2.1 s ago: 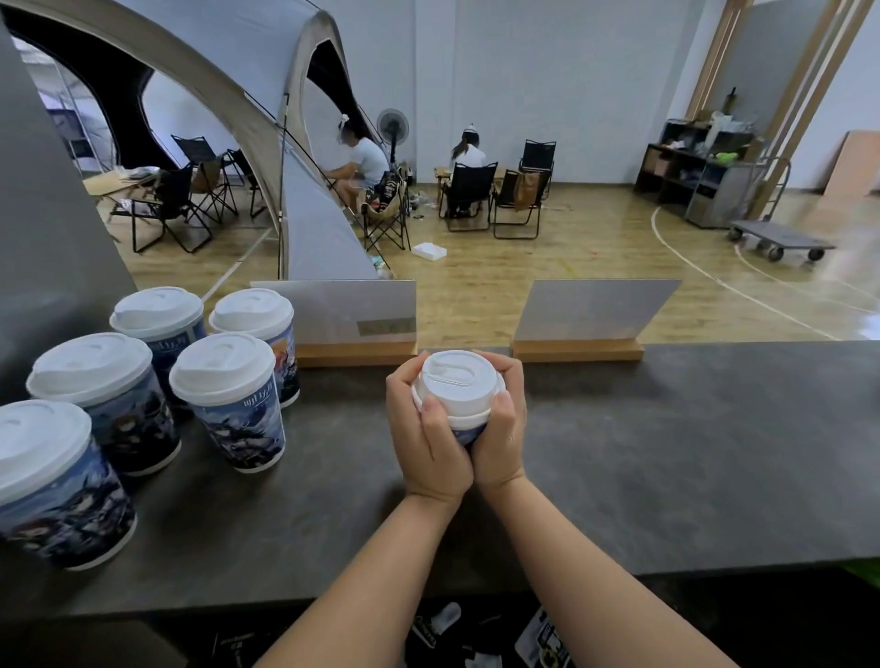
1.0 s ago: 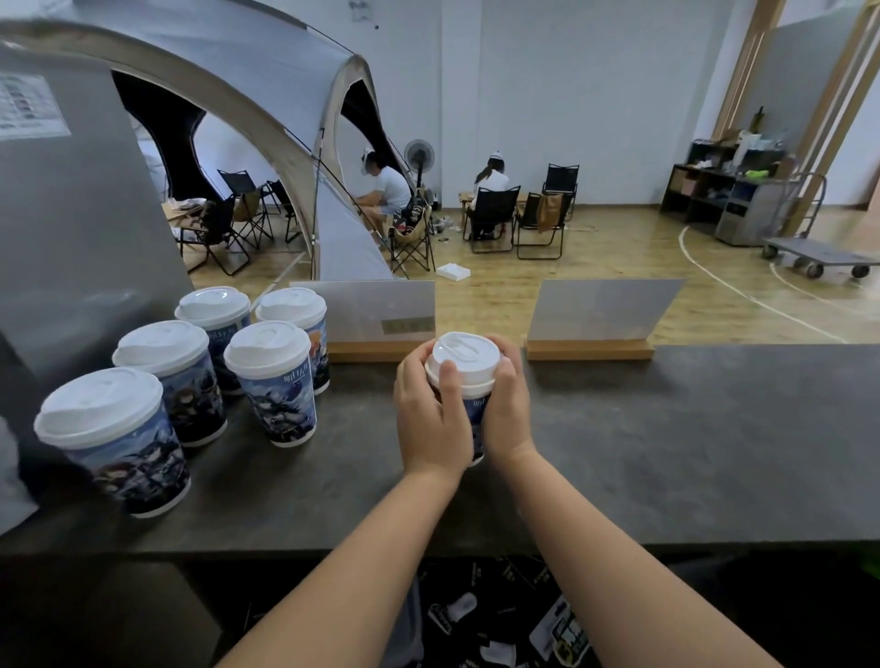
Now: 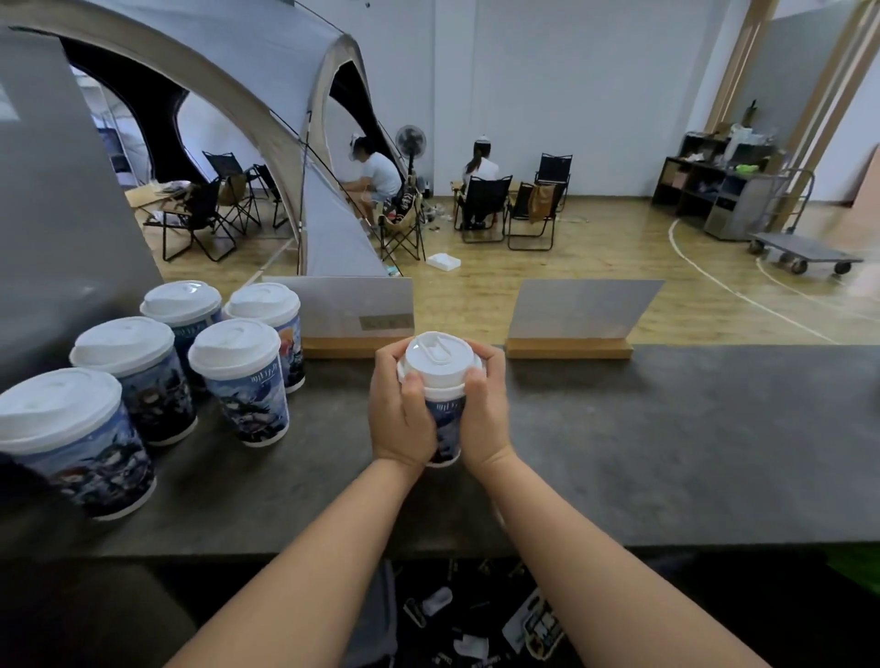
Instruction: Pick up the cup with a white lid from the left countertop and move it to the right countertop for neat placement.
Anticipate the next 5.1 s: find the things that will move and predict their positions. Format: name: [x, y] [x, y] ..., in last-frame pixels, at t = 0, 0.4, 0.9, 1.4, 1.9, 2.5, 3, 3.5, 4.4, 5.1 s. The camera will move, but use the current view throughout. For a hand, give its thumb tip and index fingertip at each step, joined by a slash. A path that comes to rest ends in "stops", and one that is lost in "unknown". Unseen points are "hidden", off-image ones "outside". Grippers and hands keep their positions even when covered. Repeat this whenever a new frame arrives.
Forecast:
blue printed paper cup with white lid: [440, 393] [463, 409] [475, 387] [452, 389] [566, 379] outside outside outside outside outside
left hand: [410, 365]/[420, 345] [411, 377]/[421, 344] [422, 379]/[429, 360] [409, 378]/[405, 353] [572, 445]/[522, 364] outside outside outside outside outside
right hand: [462, 363]/[457, 349] [484, 366]/[466, 350] [487, 370]/[475, 362] [482, 369]/[482, 350] [620, 390]/[591, 362] outside outside outside outside outside

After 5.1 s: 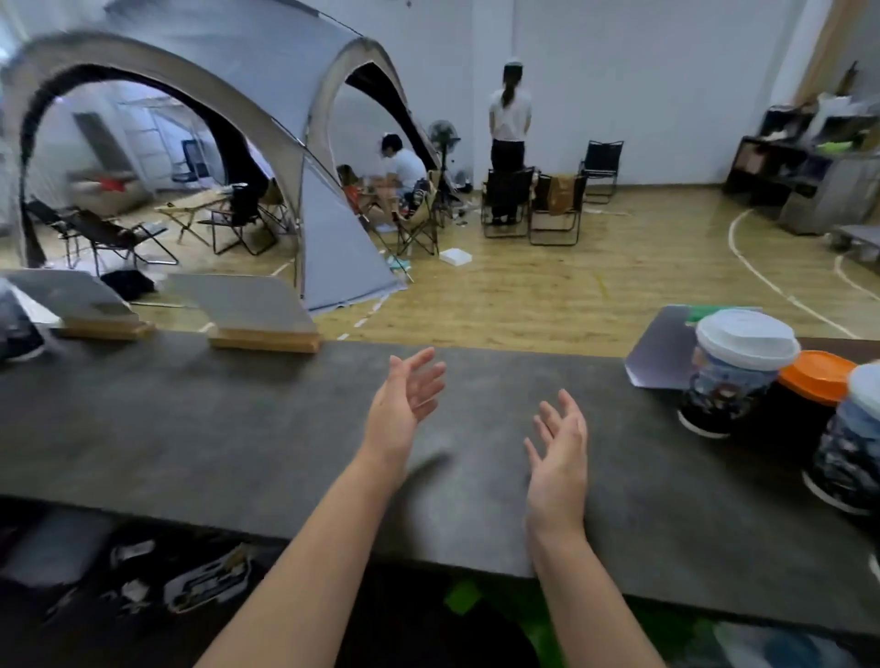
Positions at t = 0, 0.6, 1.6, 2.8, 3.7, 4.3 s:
blue printed paper cup with white lid: outside outside outside [22, 348] [31, 346] [10, 344]
left hand: [393, 355]/[435, 353] outside outside outside/[32, 290] [17, 318]/[47, 313] outside/[43, 300]
right hand: [572, 414]/[562, 388] [45, 413]/[36, 392] outside [60, 315]/[60, 305] [47, 323]/[60, 317] [4, 314]/[49, 306]

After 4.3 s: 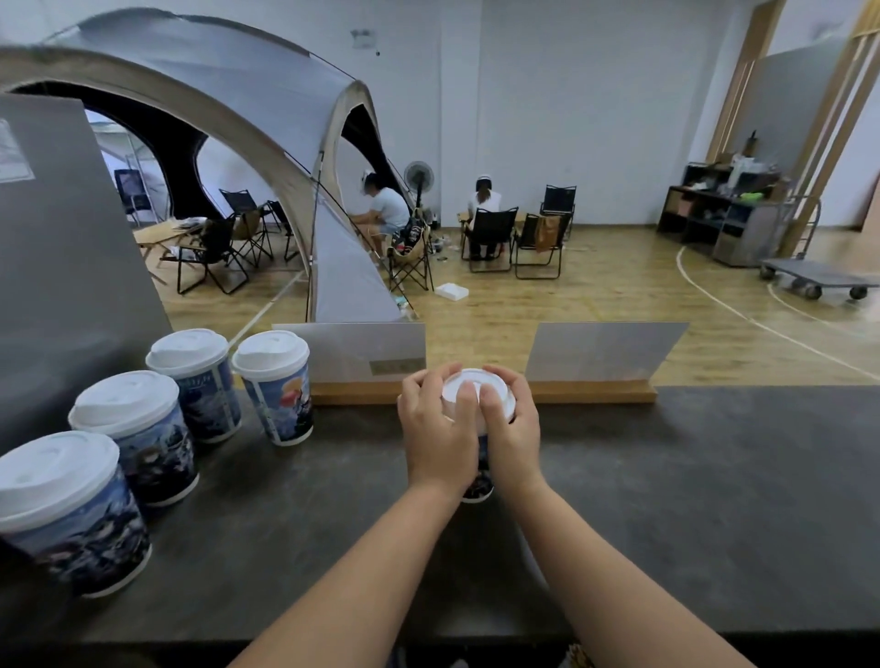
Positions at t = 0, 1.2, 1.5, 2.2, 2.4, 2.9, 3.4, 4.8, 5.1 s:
blue printed paper cup with white lid: [477, 424] [469, 428] [469, 411] [474, 428] [479, 428] [471, 402] [468, 407] [467, 400] [466, 416]
left hand: [468, 382]/[463, 363] [455, 380]/[460, 364] [455, 389]/[463, 377] [464, 378]/[449, 361] [439, 368]/[463, 382] [434, 389]/[453, 373] stops
right hand: [482, 385]/[480, 371] [491, 383]/[485, 379] [495, 386]/[479, 378] [508, 380]/[497, 392] [508, 384]/[490, 381] [505, 387]/[482, 378] [496, 385]/[480, 376] [497, 394]/[490, 377] [496, 394]/[488, 379]

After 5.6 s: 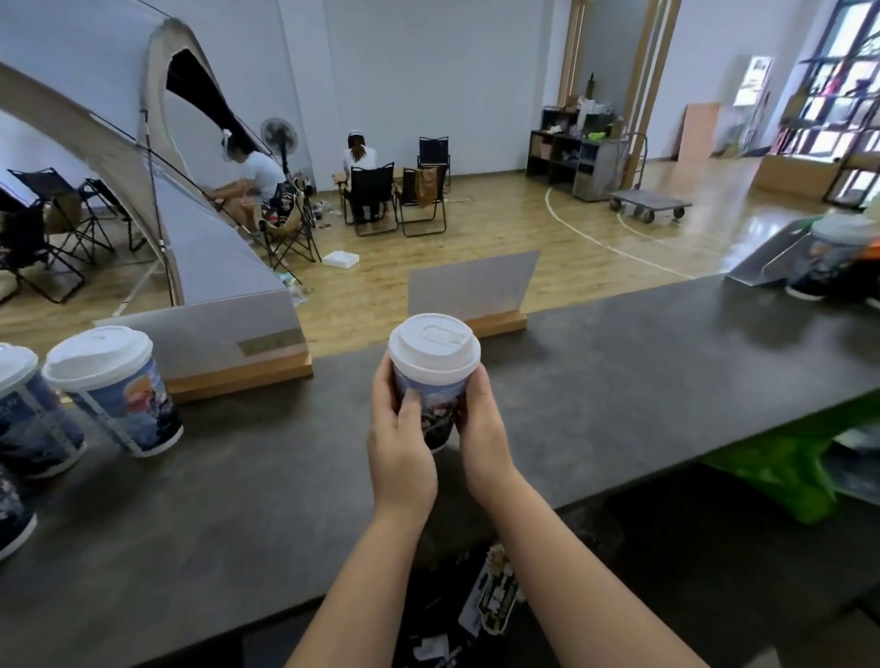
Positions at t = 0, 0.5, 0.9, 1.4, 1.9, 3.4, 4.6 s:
blue printed paper cup with white lid: [435, 377] [768, 348] [863, 323] outside outside hidden hidden
blue printed paper cup with white lid: [118, 390] [118, 390] [118, 390] [118, 390] [118, 390] [118, 390] [146, 396]
left hand: [410, 391]/[399, 349] [769, 387]/[723, 311] [865, 354]/[834, 300] outside/[874, 268] outside/[867, 260] [461, 605]/[482, 550] [79, 386]/[115, 381]
right hand: [467, 368]/[440, 353] [808, 345]/[782, 328] outside outside outside [633, 445]/[618, 444] [171, 376]/[159, 366]

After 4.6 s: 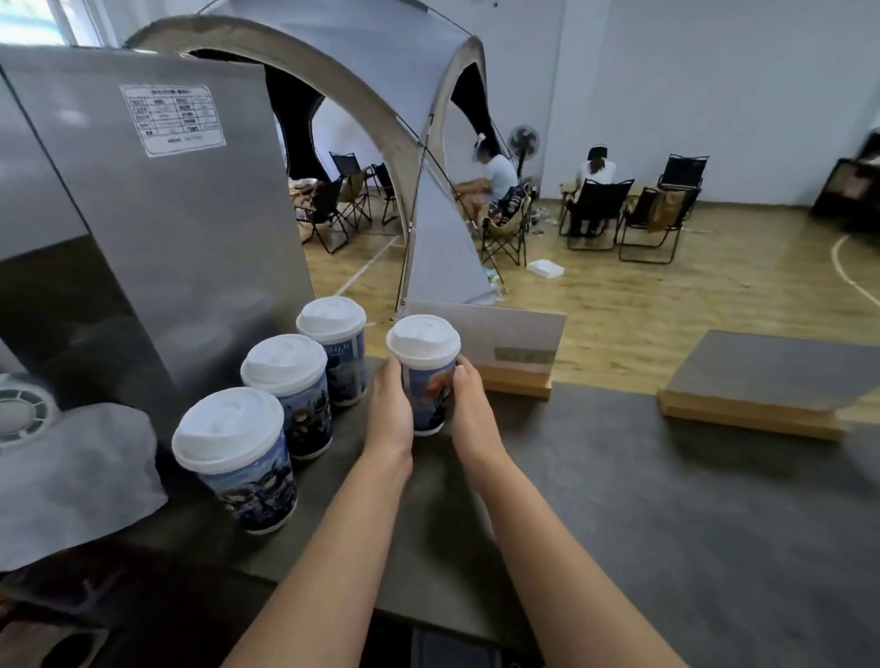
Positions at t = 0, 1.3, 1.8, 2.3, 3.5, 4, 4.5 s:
blue printed paper cup with white lid: [425, 372] [509, 425] [507, 410] [516, 437] [511, 435] [493, 441] [491, 434]
left hand: [397, 353]/[411, 353] [475, 385]/[504, 366] [476, 384]/[501, 369] [486, 390]/[485, 394] [484, 389]/[502, 379] [507, 389]/[486, 380] [487, 390]/[485, 383]
right hand: [457, 367]/[446, 353] [555, 385]/[527, 367] [553, 393]/[528, 373] [574, 385]/[555, 379] [543, 386]/[541, 378] [533, 395]/[511, 383] [535, 394]/[511, 386]

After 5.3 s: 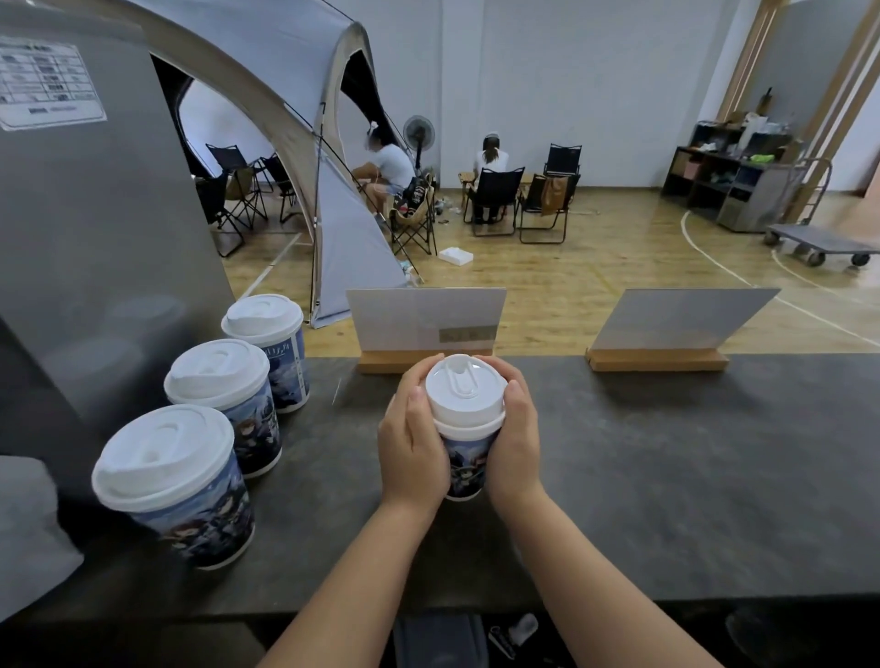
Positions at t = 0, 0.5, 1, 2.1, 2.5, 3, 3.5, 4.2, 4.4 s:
blue printed paper cup with white lid: [465, 421] [466, 414] [488, 425] outside outside outside outside outside outside
left hand: [413, 384]/[441, 360] [421, 382]/[446, 369] [433, 394]/[458, 364] outside outside outside outside outside outside
right hand: [500, 378]/[474, 364] [506, 379]/[475, 365] [531, 420]/[515, 389] outside outside outside outside outside outside

